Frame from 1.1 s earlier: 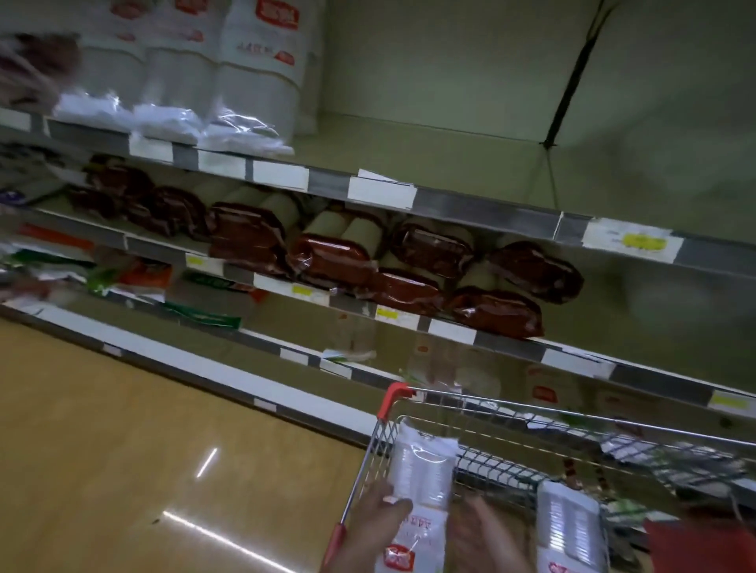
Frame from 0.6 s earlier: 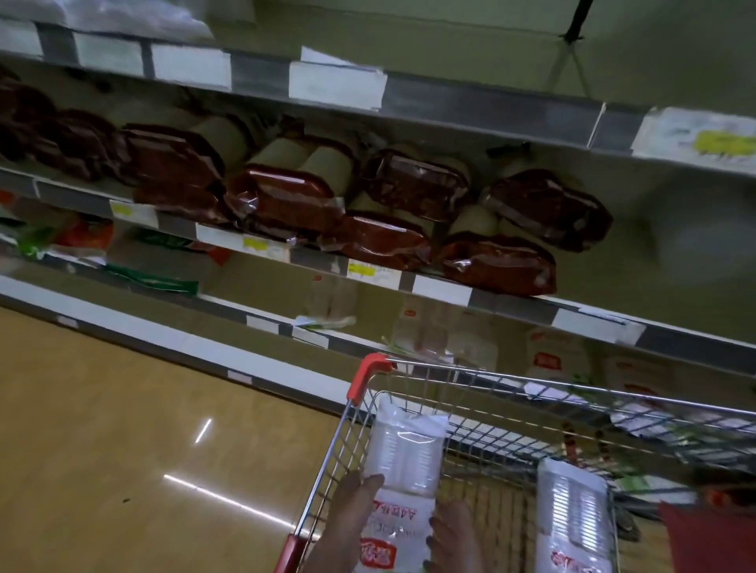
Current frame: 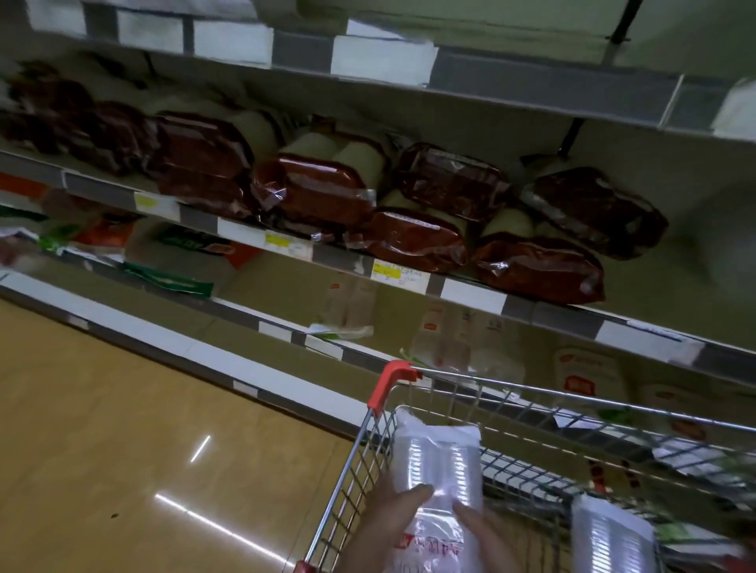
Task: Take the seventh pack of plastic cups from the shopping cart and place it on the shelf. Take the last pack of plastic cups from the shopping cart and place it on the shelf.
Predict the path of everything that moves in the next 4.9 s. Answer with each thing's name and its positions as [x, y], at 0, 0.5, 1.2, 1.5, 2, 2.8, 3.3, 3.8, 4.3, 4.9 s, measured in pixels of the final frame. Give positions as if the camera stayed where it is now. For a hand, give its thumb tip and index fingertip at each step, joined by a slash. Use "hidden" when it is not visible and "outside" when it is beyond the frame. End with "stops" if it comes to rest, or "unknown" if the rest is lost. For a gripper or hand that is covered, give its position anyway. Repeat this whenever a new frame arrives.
pack of clear plastic cups with red and white label: [435, 514] [459, 470] [456, 216] [413, 143] outside outside outside outside stops
left hand: [440, 486]/[412, 473] [463, 443]/[413, 392] [397, 172]/outside [345, 190]/outside outside outside outside outside [591, 146]/[585, 118] outside/[753, 290]
right hand: [438, 505]/[436, 506] [468, 499]/[468, 455] [436, 238]/[468, 125] [379, 175]/[323, 9] outside outside outside outside [675, 150]/[694, 112] outside

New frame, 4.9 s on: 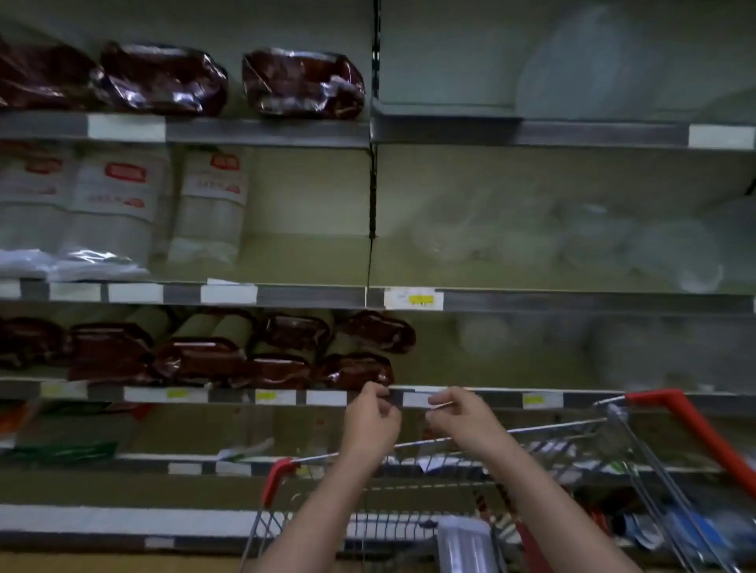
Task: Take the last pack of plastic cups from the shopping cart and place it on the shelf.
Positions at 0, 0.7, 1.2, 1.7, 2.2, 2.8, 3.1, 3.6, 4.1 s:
pack of clear plastic cups with red and white label: [465, 552] [465, 552] outside outside [354, 463] [96, 374] outside outside [57, 195]
left hand: [391, 405]/[388, 387] [432, 567]/[426, 553] outside outside/[435, 568] [366, 432]/[353, 402] [169, 365]/[197, 305] [64, 290]/[4, 197] [75, 275]/[68, 249] [129, 243]/[127, 227]
right hand: [426, 414]/[426, 404] outside outside outside [409, 394]/[413, 388] [191, 378]/[189, 319] [93, 327]/[133, 300] [111, 260]/[121, 263] [180, 221]/[186, 225]

